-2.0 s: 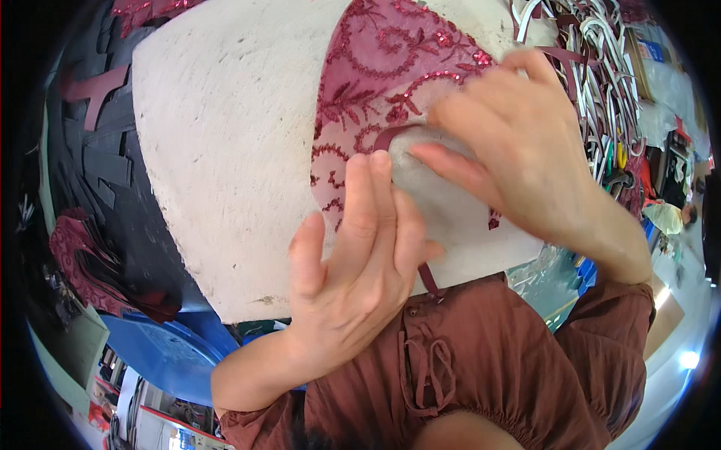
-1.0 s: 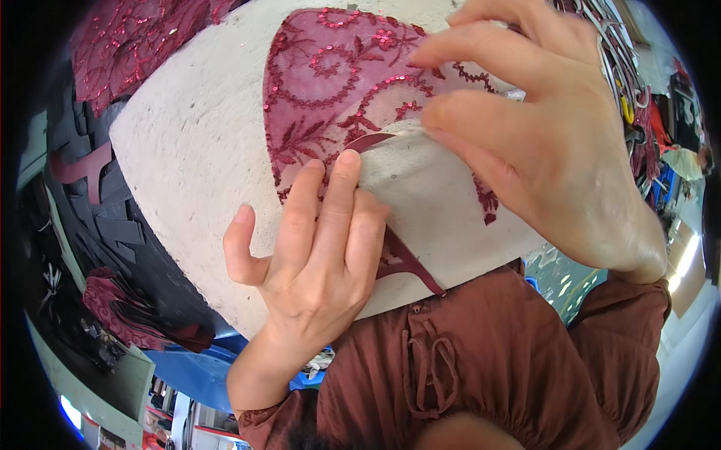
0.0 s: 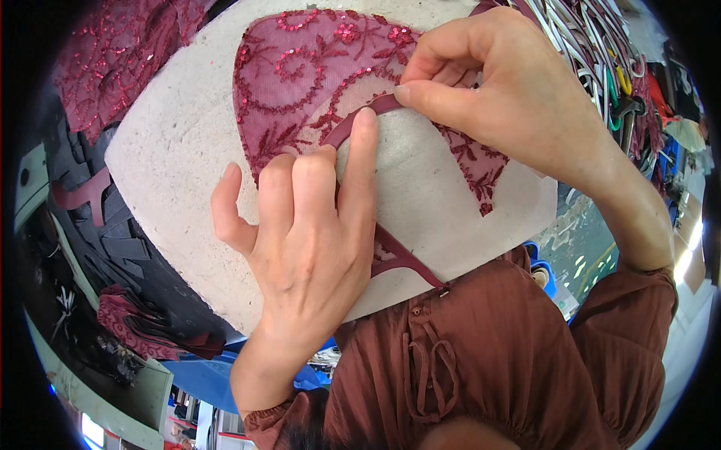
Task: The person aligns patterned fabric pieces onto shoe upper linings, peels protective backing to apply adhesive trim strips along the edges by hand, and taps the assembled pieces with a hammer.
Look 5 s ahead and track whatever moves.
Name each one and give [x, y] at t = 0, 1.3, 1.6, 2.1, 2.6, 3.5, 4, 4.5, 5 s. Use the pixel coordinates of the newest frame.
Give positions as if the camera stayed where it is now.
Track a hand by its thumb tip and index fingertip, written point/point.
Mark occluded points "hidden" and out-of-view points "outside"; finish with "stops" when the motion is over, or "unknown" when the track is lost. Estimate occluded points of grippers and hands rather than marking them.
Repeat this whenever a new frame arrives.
burgundy adhesive trim strip: [377, 106] [394, 99] [395, 102] [418, 113] [417, 112] [412, 110] [410, 116] [401, 106] [380, 103]
left hand: [341, 193]/[346, 127] [346, 161]/[373, 98] [351, 165]/[373, 106] [385, 167]/[404, 107] [428, 132]/[413, 105] [450, 185]/[415, 114] [451, 200]/[414, 115] [446, 203]/[451, 120] [441, 206]/[450, 142]
right hand: [436, 90]/[440, 91] [521, 199]/[528, 194] [491, 214]/[490, 211] [504, 216]/[502, 213] [489, 214]/[507, 216] [489, 215]/[507, 216] [516, 183]/[527, 181] [518, 197]/[530, 202] [511, 161]/[524, 144]

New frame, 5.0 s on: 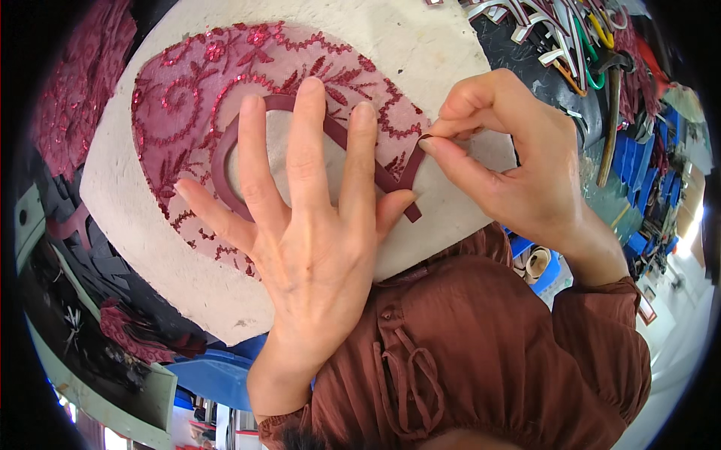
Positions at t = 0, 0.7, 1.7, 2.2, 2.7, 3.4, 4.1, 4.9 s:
burgundy sequined lace shoe upper: [214, 96] [214, 96] [214, 96] [214, 96] [230, 88] [156, 166] [175, 133] [175, 133]
burgundy adhesive trim strip: [279, 102] [281, 110] [275, 102] [275, 102] [355, 276] [178, 186] [188, 171] [188, 171]
left hand: [372, 197]/[360, 127] [391, 201]/[397, 179] [413, 220]/[406, 171] [371, 213]/[337, 140] [363, 168]/[316, 98] [56, 216]/[48, 210] [66, 214]/[57, 215] [41, 245]/[40, 237]
right hand: [441, 137]/[447, 112] [438, 135]/[464, 120] [463, 167]/[422, 123] [441, 210]/[412, 174] [424, 183]/[389, 143] [123, 112]/[100, 107] [48, 234]/[47, 224] unknown

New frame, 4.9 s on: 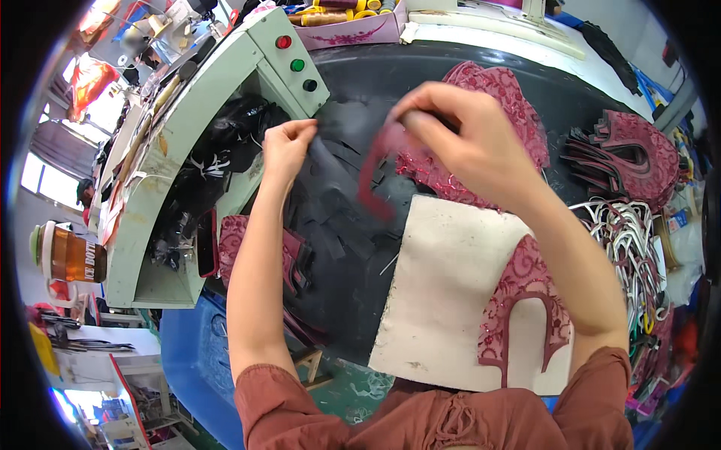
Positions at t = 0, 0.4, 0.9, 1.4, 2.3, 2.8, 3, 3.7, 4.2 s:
burgundy sequined lace shoe upper: [525, 276] [525, 276] [537, 272] [640, 334] [514, 214] [516, 245] [514, 245] [495, 238] [495, 242]
burgundy adhesive trim strip: [530, 294] [530, 294] [548, 308] [614, 346] [556, 231] [515, 260] [512, 259] [488, 254] [483, 256]
black and burgundy U-shaped lining: [381, 152] [529, 236] [595, 325] [526, 405] [516, 265] stops
left hand: [313, 129]/[314, 123] [313, 115]/[308, 105] [556, 363]/[575, 342] [529, 407]/[517, 409] [476, 255]/[461, 187] [473, 264]/[475, 253] [472, 264]/[474, 253] [448, 271]/[446, 252] [453, 317]/[467, 302]
right hand: [414, 123]/[406, 123] [554, 209]/[559, 204] [555, 260]/[563, 261] [656, 343]/[652, 341] [647, 197]/[627, 200] [544, 267]/[545, 266] [540, 266]/[542, 270] [493, 292]/[487, 276] [485, 301]/[485, 275]

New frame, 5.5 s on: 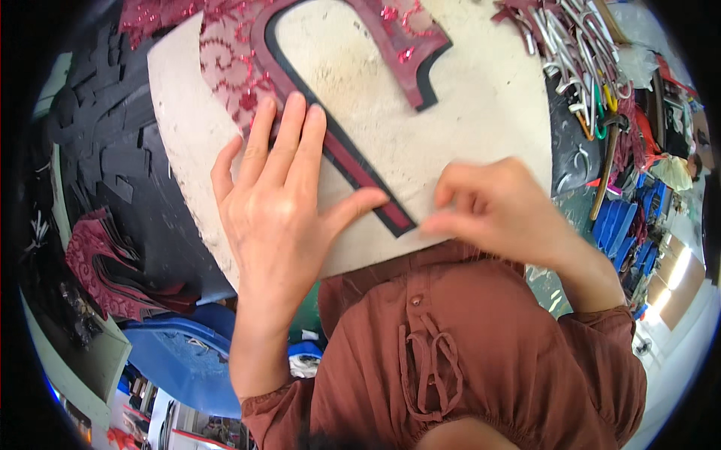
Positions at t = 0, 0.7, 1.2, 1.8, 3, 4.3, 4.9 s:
burgundy sequined lace shoe upper: [237, 39] outside outside outside outside outside [79, 253]
burgundy adhesive trim strip: [264, 22] [318, 14] [306, 14] [322, 26] [322, 26] [312, 1] [94, 248]
black and burgundy U-shaped lining: [274, 25] [363, 45] [363, 45] [363, 45] [363, 45] [289, 18] [93, 262]
wooden-handled hammer: [612, 152] [612, 152] [612, 152] [643, 155] outside outside [609, 133]
left hand: [352, 184]/[314, 114] [343, 42]/outside [376, 93]/outside [376, 100]/outside [279, 42]/outside [185, 27]/[180, 16] [77, 296]/[75, 294]
right hand: [433, 197]/[459, 193] [428, 24]/[441, 26] [417, 32]/[431, 21] [641, 123]/[642, 124] outside [393, 36]/[381, 6] [607, 115]/[613, 111]

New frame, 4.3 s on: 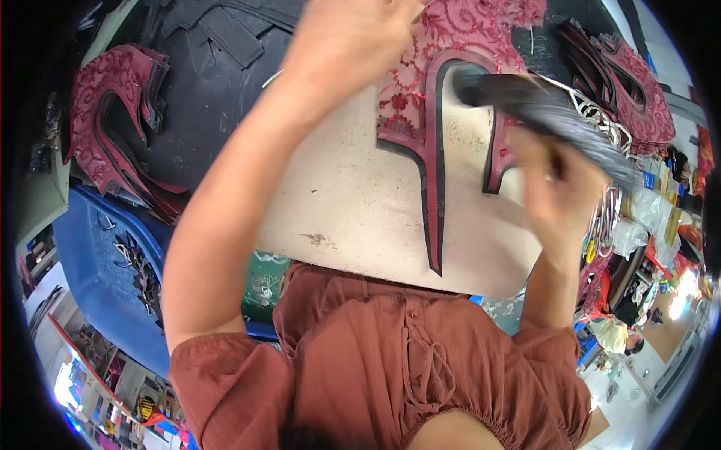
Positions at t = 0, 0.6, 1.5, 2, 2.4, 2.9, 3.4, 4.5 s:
burgundy sequined lace shoe upper: [456, 32] [95, 75] [114, 83] stops
burgundy adhesive trim strip: [453, 54] [107, 85] hidden hidden hidden hidden hidden hidden
black and burgundy U-shaped lining: [453, 64] [101, 95] hidden hidden hidden hidden hidden hidden
wooden-handled hammer: [546, 129] [575, 277] [571, 283] stops
burgundy sequined lace shoe upper: hidden outside outside outside [465, 160] [471, 137] stops
burgundy adhesive trim strip: hidden hidden hidden hidden [589, 180] [613, 202] [579, 216] [582, 257]
left hand: [406, 1]/outside [62, 113]/[60, 110] outside unknown
right hand: [515, 143]/[522, 120] [580, 262]/[587, 261] [609, 117]/[619, 108] [616, 191]/[628, 163] [589, 184]/[586, 179] [615, 202]/[604, 208] [542, 258]/[567, 240] [613, 186]/[596, 191]

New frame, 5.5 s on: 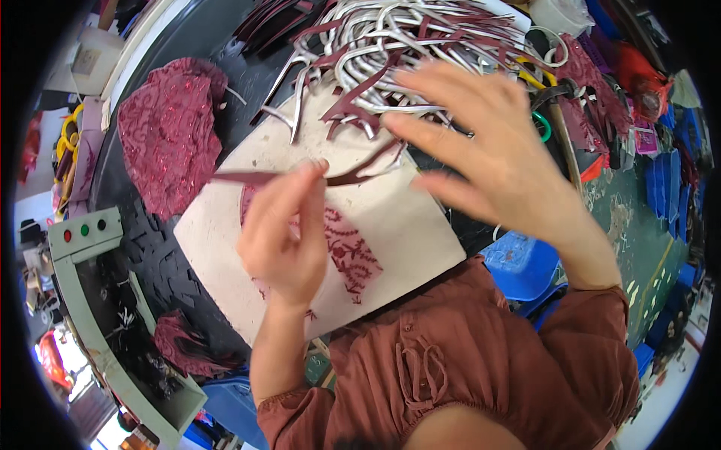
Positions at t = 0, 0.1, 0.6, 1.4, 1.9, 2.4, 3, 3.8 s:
burgundy adhesive trim strip: [355, 171] [342, 204] [346, 224] [354, 215] [345, 207] [261, 306] [238, 287] [180, 174]
short white backing paper: hidden hidden [342, 247] [473, 210] [511, 180] stops
left hand: [316, 180]/[310, 159] [318, 212]/[312, 201] [321, 269]/[314, 245] [309, 269]/[300, 252] [336, 275]/[325, 259] [264, 317]/[245, 303] [203, 295]/[199, 269] [68, 229]/[55, 208]
right hand: [437, 173]/[405, 131] [391, 213]/[357, 180] [368, 269]/[357, 265] [476, 209]/[470, 201] [310, 319]/[274, 316] [282, 303]/[249, 304] [281, 255]/[282, 249] [445, 326]/[420, 309]

